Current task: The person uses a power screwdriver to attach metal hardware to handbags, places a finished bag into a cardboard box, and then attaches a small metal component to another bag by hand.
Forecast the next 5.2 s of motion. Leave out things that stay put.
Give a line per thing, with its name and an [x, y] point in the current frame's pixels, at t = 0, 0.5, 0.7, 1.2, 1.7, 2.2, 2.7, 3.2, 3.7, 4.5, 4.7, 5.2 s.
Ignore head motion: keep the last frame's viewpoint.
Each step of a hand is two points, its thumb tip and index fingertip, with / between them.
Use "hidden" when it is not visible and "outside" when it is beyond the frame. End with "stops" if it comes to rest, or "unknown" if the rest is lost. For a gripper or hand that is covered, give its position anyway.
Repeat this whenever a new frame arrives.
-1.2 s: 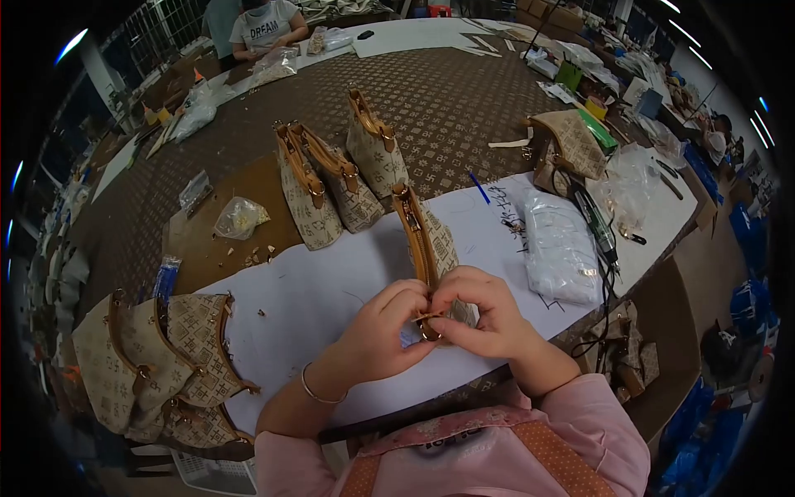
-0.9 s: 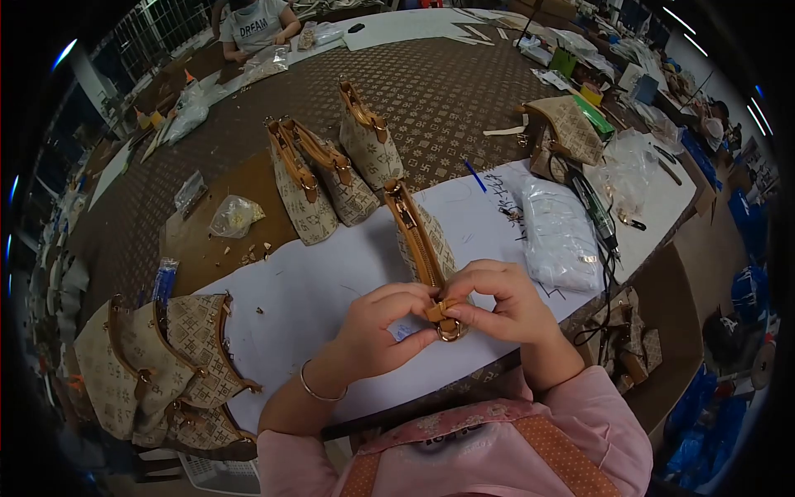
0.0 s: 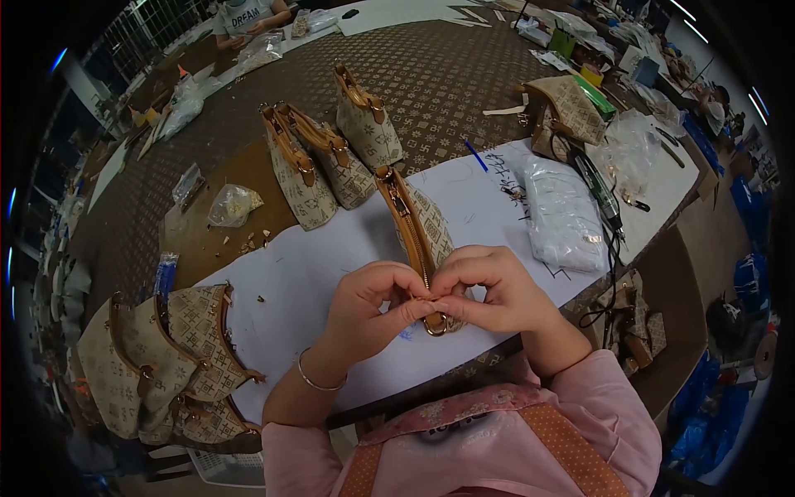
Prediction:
beige patterned handbag with tan zipper trim: [420, 241] [420, 239] [419, 239] [422, 235] [418, 242] [412, 245] [403, 244] [403, 242] [409, 241] [416, 236] stops
small gold metal clip: hidden hidden hidden hidden hidden hidden [404, 279] [410, 292] [414, 297] [419, 296] [423, 294] [427, 290]
left hand: [428, 307]/[423, 298] [419, 304]/[421, 290] [417, 308]/[420, 292] [416, 300]/[419, 290] [311, 231]/[311, 224] [272, 235]/[267, 232] [399, 273]/[410, 269] [406, 282]/[418, 283] [411, 289]/[418, 291] [414, 297]/[420, 285] [417, 295]/[422, 283] [420, 291]/[425, 280]
right hand: [443, 306]/[439, 295] [443, 310]/[439, 297] [441, 309]/[434, 297] [438, 308]/[431, 298] [439, 305]/[434, 301] [430, 314]/[427, 310] [427, 324]/[428, 322] [425, 323]/[422, 317] [432, 316]/[430, 311] [438, 306]/[442, 307] stops

